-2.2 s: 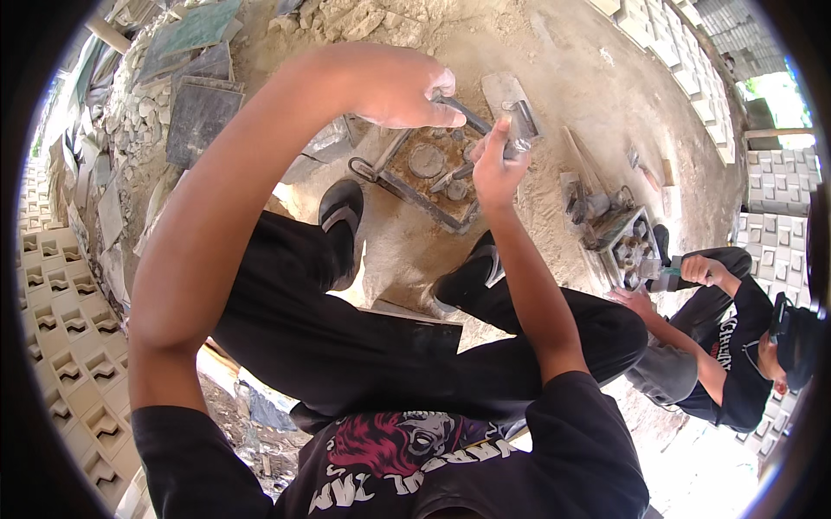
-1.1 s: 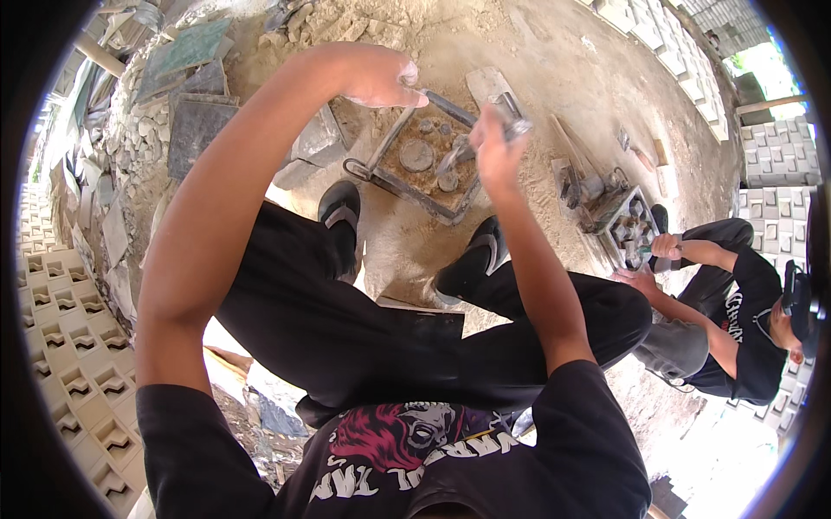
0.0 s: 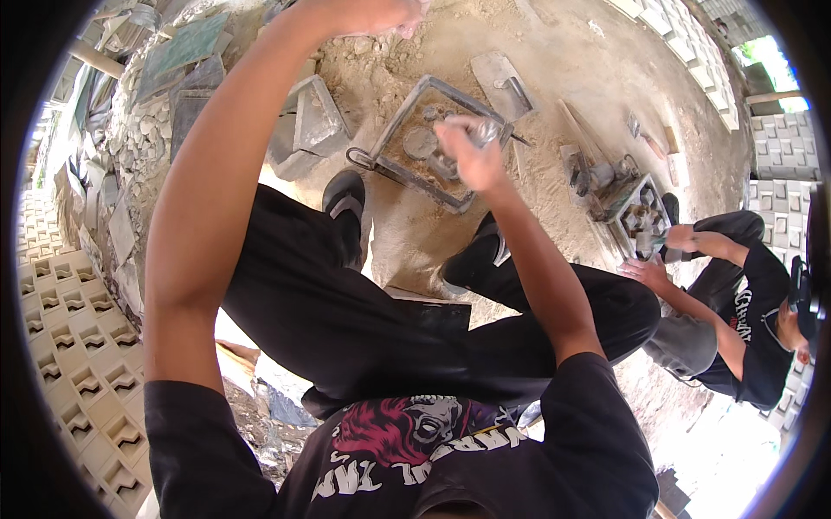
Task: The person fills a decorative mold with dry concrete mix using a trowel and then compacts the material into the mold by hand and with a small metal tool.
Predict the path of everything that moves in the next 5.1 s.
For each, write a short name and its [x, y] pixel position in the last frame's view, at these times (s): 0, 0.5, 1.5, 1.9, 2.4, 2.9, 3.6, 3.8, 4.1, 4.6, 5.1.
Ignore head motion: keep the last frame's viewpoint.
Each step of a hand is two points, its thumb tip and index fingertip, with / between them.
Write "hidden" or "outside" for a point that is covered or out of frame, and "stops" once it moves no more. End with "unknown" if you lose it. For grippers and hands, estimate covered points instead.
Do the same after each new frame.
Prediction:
small metal tamping hammer: [465, 143] [453, 124] [397, 134] [412, 106] [437, 133] [475, 166] [498, 153] [496, 152] [489, 147] [434, 126] [427, 108]
left hand: [417, 21]/[412, 30] [389, 38]/[377, 37] [376, 29]/[372, 20] [411, 40]/[399, 15] [429, 60]/[413, 38] [433, 62]/[414, 38] [457, 67]/[437, 43] [453, 64]/[435, 42] [457, 66]/[434, 64] [424, 62]/[405, 40] [384, 54]/[368, 34]
right hand: [434, 126]/[448, 149] [426, 113]/[450, 132] [374, 117]/[387, 134] [389, 101]/[400, 117] [415, 131]/[431, 146] [450, 153]/[468, 170] [476, 149]/[485, 166] [476, 145]/[487, 163] [472, 127]/[482, 149] [414, 106]/[421, 129] [402, 76]/[405, 112]

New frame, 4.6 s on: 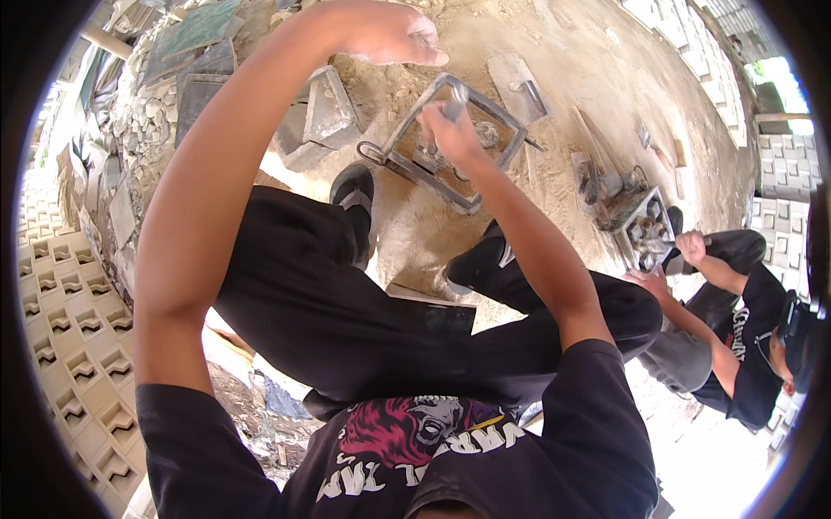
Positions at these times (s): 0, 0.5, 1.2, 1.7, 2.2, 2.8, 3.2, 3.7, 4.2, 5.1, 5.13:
small metal tamping hammer: [444, 126] [438, 108] [420, 105] [436, 101] [463, 75] [476, 88] [478, 74] [486, 57] [476, 64] [487, 56] [484, 59]
left hand: [440, 63]/[419, 37] [398, 52]/[380, 29] [407, 48]/[387, 31] [413, 44]/[393, 24] [404, 45]/[386, 26] [416, 48]/[398, 25] [414, 49]/[399, 25] [425, 60]/[410, 39] [408, 57]/[391, 35] stops
right hand: [425, 105]/[431, 129] [415, 74]/[416, 111] [421, 68]/[418, 106] [425, 67]/[432, 97] [444, 49]/[447, 73] [469, 62]/[468, 85] [483, 48]/[481, 64] [481, 35]/[477, 52] [470, 39]/[461, 56] [468, 22]/[469, 56] [468, 23]/[469, 57]

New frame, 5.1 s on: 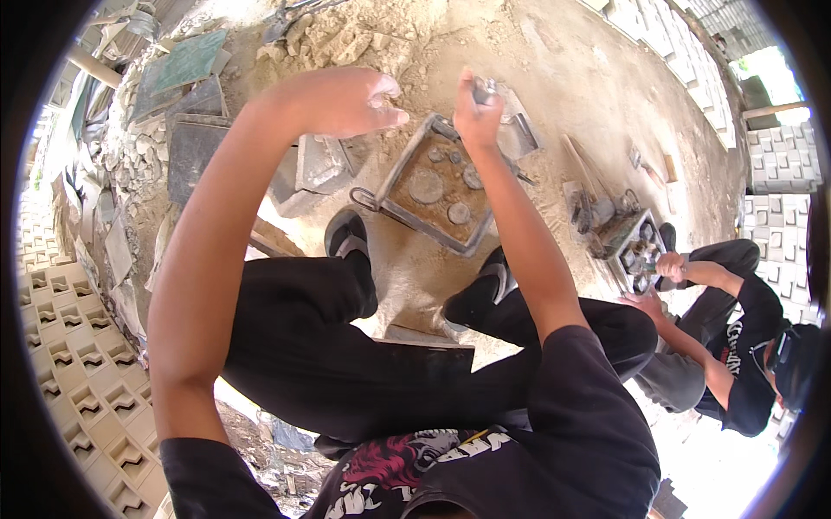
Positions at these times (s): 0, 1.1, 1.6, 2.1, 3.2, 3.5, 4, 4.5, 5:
small metal tamping hammer: [478, 106] [518, 142] [511, 145] [538, 156] [516, 201] [510, 200] [512, 223] [505, 228] [477, 223]
left hand: [404, 119]/[388, 87] [436, 115]/[414, 84] [440, 101]/[419, 72] [443, 100]/[423, 71] [502, 122]/[485, 87] [502, 152]/[482, 113] [496, 134]/[467, 95] [489, 125]/[469, 96] [480, 123]/[465, 102]
right hand: [461, 69]/[462, 104] [522, 112]/[516, 137] [502, 108]/[509, 136] [545, 106]/[545, 131] [520, 158]/[514, 178] [515, 154]/[512, 175] [513, 188]/[509, 203] [505, 186]/[496, 203] [476, 182]/[470, 216]

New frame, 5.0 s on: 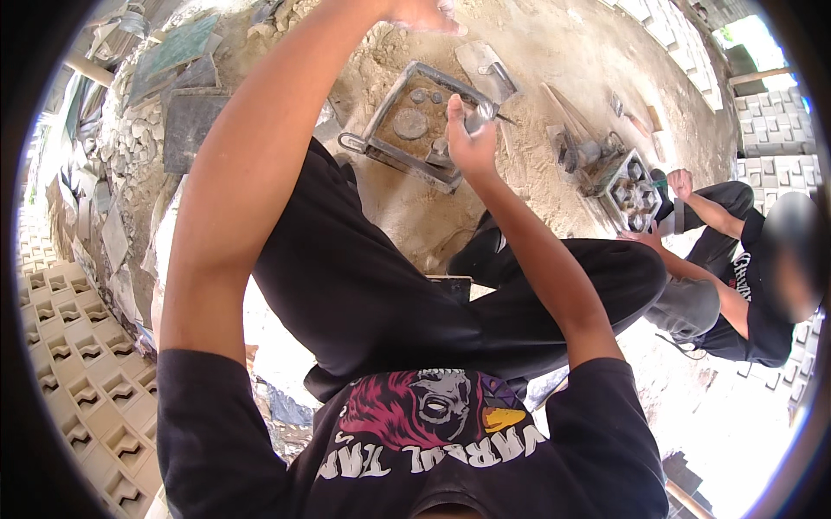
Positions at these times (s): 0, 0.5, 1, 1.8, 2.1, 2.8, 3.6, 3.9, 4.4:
small metal tamping hammer: [461, 132] [444, 121] [405, 101] [414, 58] [411, 58] [410, 47] [458, 80] [455, 80] [449, 80]
left hand: [452, 35]/[440, 27] [429, 29]/[406, 17] [402, 20]/[381, 11] outside outside outside outside [444, 4]/outside [449, 10]/[424, 3]
right hand: [455, 93]/[454, 129] [428, 78]/[433, 117] [375, 71]/[392, 103] [393, 13]/[398, 46] [392, 12]/[404, 34] [403, 5]/[406, 26] [441, 27]/[442, 65] [446, 43]/[448, 82] [429, 29]/[435, 55]

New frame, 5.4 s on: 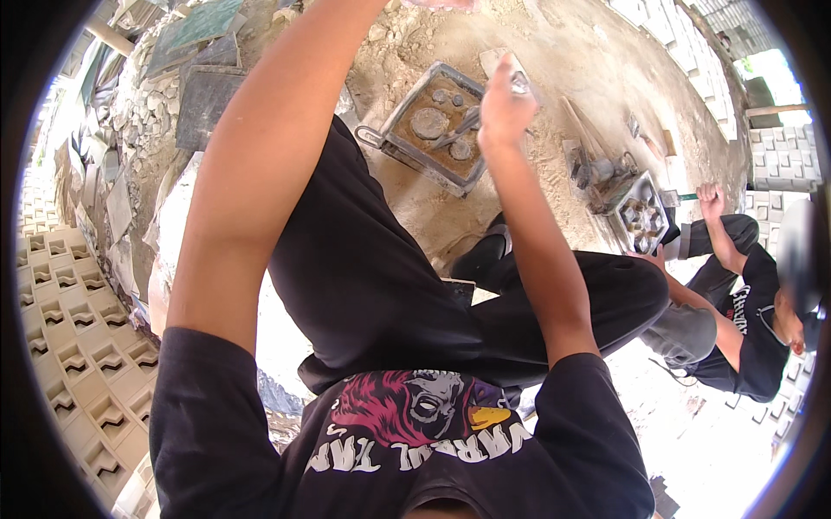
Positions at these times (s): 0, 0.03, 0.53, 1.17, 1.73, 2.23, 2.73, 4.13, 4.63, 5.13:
small metal tamping hammer: [479, 114] [479, 113] [495, 104] [522, 112] [515, 117] [509, 134] [482, 134] [471, 125] [487, 122] [486, 95]
left hand: [469, 8]/outside [469, 6]/outside [465, 11]/outside [473, 15]/outside [475, 9]/outside [472, 17]/[447, 2] [462, 14]/outside [457, 13]/[427, 3] [472, 16]/outside [452, 18]/[423, 3]
right hand: [504, 59]/[491, 78] [502, 62]/[488, 81] [519, 53]/[507, 84] [539, 61]/[523, 90] [530, 78]/[514, 105] [524, 78]/[507, 107] [491, 86]/[484, 119] [464, 76]/[465, 114] [498, 74]/[488, 108] [502, 44]/[488, 72]

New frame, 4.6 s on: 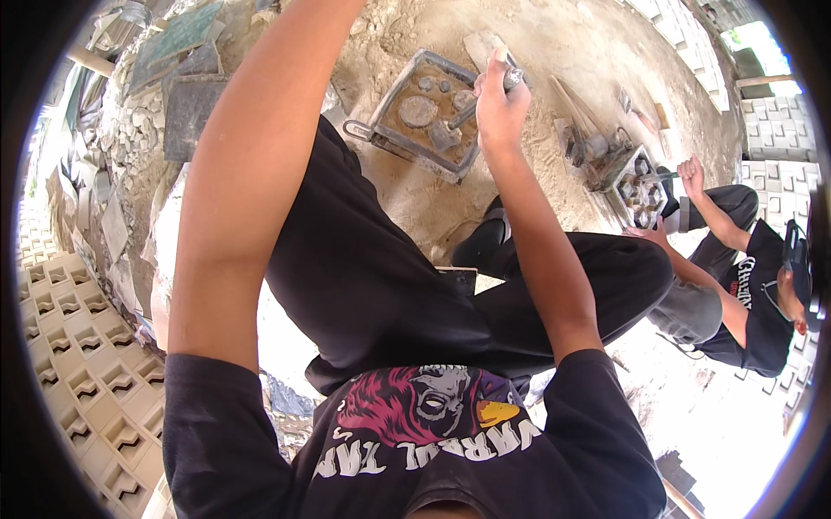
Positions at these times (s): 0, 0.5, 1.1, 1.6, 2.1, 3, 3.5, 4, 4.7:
small metal tamping hammer: [475, 106] [472, 80] [446, 41] [445, 28] [474, 39] [507, 72] [514, 81] [507, 92] [502, 96]
left hand: [451, 1]/outside [431, 5]/outside outside [407, 3]/outside [424, 6]/outside [466, 9]/[439, 4] [468, 7]/[450, 6] stops
right hand: [483, 57]/[475, 92] [484, 27]/[473, 56] outside/[442, 15] outside outside/[475, 16] [513, 17]/[506, 42] [540, 24]/[538, 33] [521, 45]/[512, 63] [506, 57]/[498, 75]

